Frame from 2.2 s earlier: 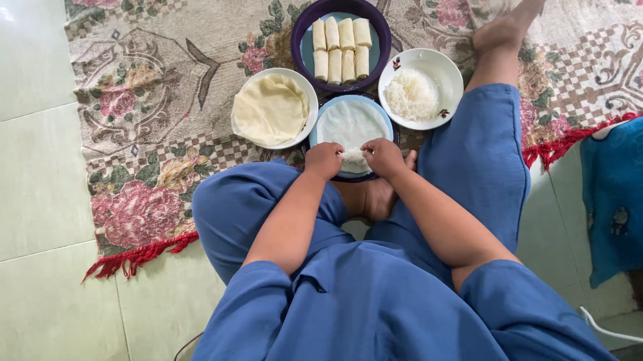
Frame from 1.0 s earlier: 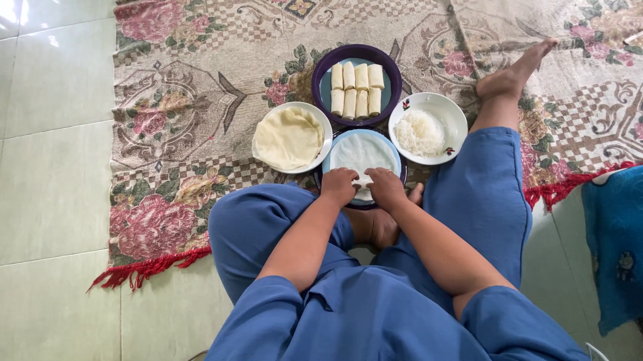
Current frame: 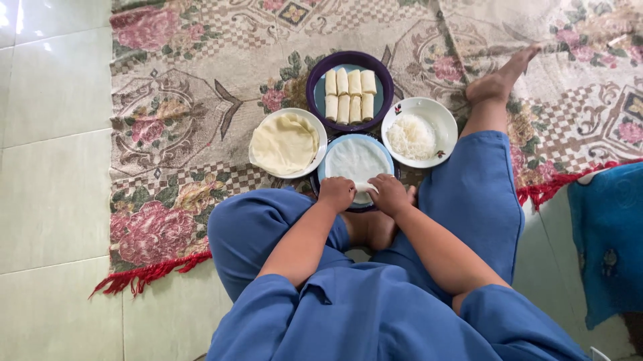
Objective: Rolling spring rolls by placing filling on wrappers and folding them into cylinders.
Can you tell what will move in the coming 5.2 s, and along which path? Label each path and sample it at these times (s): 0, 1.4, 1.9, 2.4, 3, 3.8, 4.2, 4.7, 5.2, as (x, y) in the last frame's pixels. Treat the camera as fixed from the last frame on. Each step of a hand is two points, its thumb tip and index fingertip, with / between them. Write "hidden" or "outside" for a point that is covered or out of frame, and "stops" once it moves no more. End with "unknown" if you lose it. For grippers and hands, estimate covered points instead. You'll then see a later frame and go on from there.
left hand: (354, 189)/(351, 191) (395, 153)/(392, 153) (406, 149)/(405, 149) (420, 145)/(417, 129) (380, 154)/(378, 150) (345, 190)/(350, 186) (349, 194)/(353, 188) (351, 195)/(351, 184) (347, 189)/(353, 188)
right hand: (366, 189)/(367, 183) (415, 148)/(415, 144) (411, 151)/(410, 150) (426, 131)/(426, 133) (388, 154)/(389, 155) (367, 187)/(366, 184) (362, 186)/(362, 188) (359, 189)/(358, 179) (360, 190)/(358, 185)

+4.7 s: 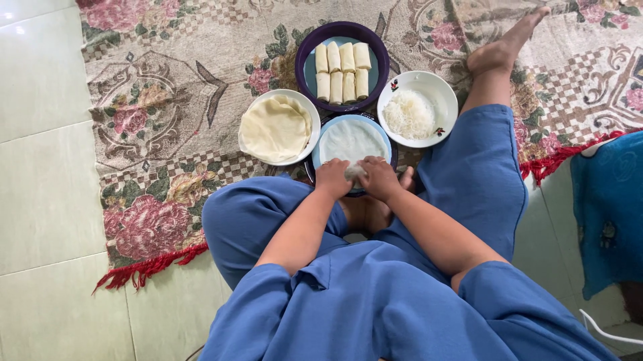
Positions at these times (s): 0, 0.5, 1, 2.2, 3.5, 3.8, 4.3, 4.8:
left hand: (350, 180)/(349, 168) (345, 173)/(352, 172) (343, 176)/(349, 169) (346, 178)/(348, 169) (375, 153)/(375, 144) (391, 136)/(391, 134) (404, 132)/(400, 121) (418, 125)/(419, 110)
right hand: (358, 172)/(357, 162) (359, 173)/(357, 168) (357, 174)/(356, 166) (358, 174)/(355, 165) (381, 146)/(382, 141) (406, 134)/(407, 130) (408, 134)/(408, 133) (422, 114)/(423, 112)

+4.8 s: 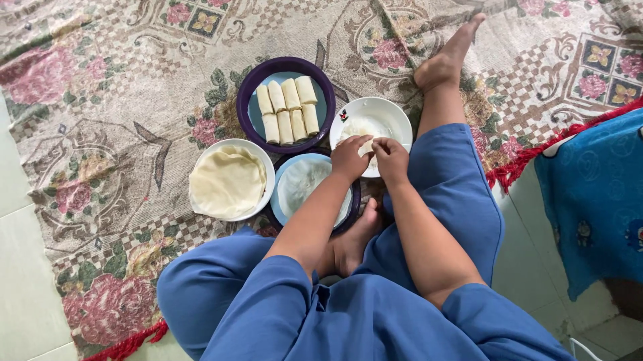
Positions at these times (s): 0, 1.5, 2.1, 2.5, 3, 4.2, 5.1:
left hand: (373, 153)/(372, 137) (300, 211)/(302, 205) (296, 208)/(299, 199) (302, 212)/(305, 205) (304, 212)/(306, 210) (353, 158)/(353, 151) (356, 152)/(354, 152)
right hand: (374, 143)/(374, 141) (323, 200)/(319, 197) (329, 196)/(326, 192) (327, 205)/(323, 199) (320, 208)/(321, 205) (360, 158)/(364, 145) (361, 158)/(360, 156)

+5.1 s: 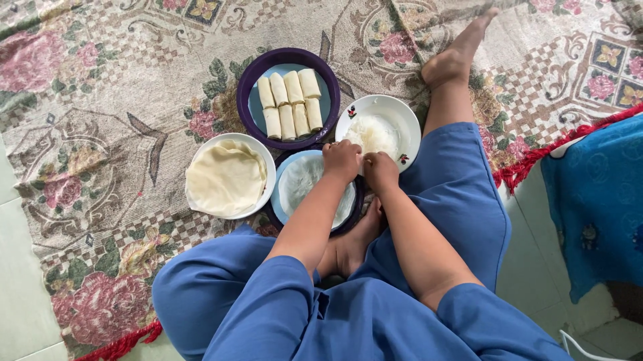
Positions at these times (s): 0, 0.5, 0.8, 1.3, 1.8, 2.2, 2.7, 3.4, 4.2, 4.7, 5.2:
left hand: (360, 155)/(358, 155) (367, 154)/(367, 152) (371, 142)/(369, 141) (379, 136)/(379, 133) (344, 160)/(343, 156) (309, 209)/(309, 205) (311, 216)/(313, 211) (306, 214)/(308, 213) (303, 210)/(310, 203) (304, 215)/(306, 213) (306, 217)/(311, 215)
right hand: (365, 161)/(364, 158) (367, 159)/(368, 150) (375, 145)/(377, 142) (375, 141)/(379, 138) (354, 160)/(357, 158) (318, 210)/(317, 204) (315, 212)/(314, 207) (324, 207)/(321, 202) (331, 204)/(330, 199) (329, 209)/(324, 201) (323, 211)/(322, 208)

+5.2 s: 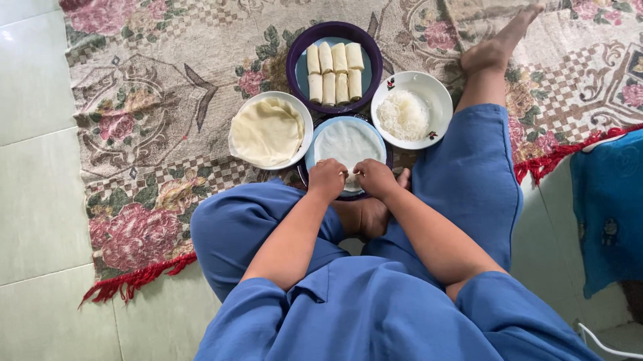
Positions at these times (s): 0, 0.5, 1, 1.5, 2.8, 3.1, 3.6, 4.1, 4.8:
left hand: (342, 175)/(346, 175) (367, 152)/(364, 151) (390, 122)/(385, 105) (397, 127)/(394, 133) (395, 125)/(394, 115) (397, 120)/(399, 121) (402, 121)/(401, 110) (419, 104)/(417, 102) (381, 120)/(382, 119)
right hand: (356, 175)/(356, 173) (380, 145)/(378, 140) (392, 133)/(395, 118) (405, 130)/(400, 130) (406, 133)/(411, 115) (400, 131)/(399, 120) (415, 111)/(416, 109) (423, 101)/(424, 101) (379, 133)/(382, 122)

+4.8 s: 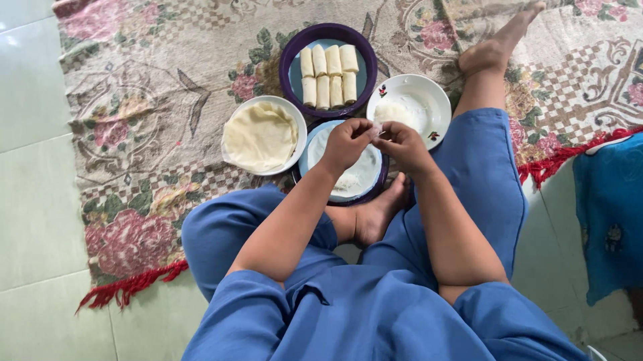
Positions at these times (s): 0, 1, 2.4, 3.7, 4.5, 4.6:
left hand: (374, 128)/(375, 127) (338, 154)/(339, 156) (344, 184)/(343, 176) (330, 171)/(332, 168) (342, 180)/(345, 176) (342, 178)/(344, 172)
right hand: (373, 140)/(376, 129) (361, 173)/(362, 170) (355, 180)/(354, 177) (350, 171)/(349, 168) (356, 175)/(353, 171) (363, 169)/(357, 162)

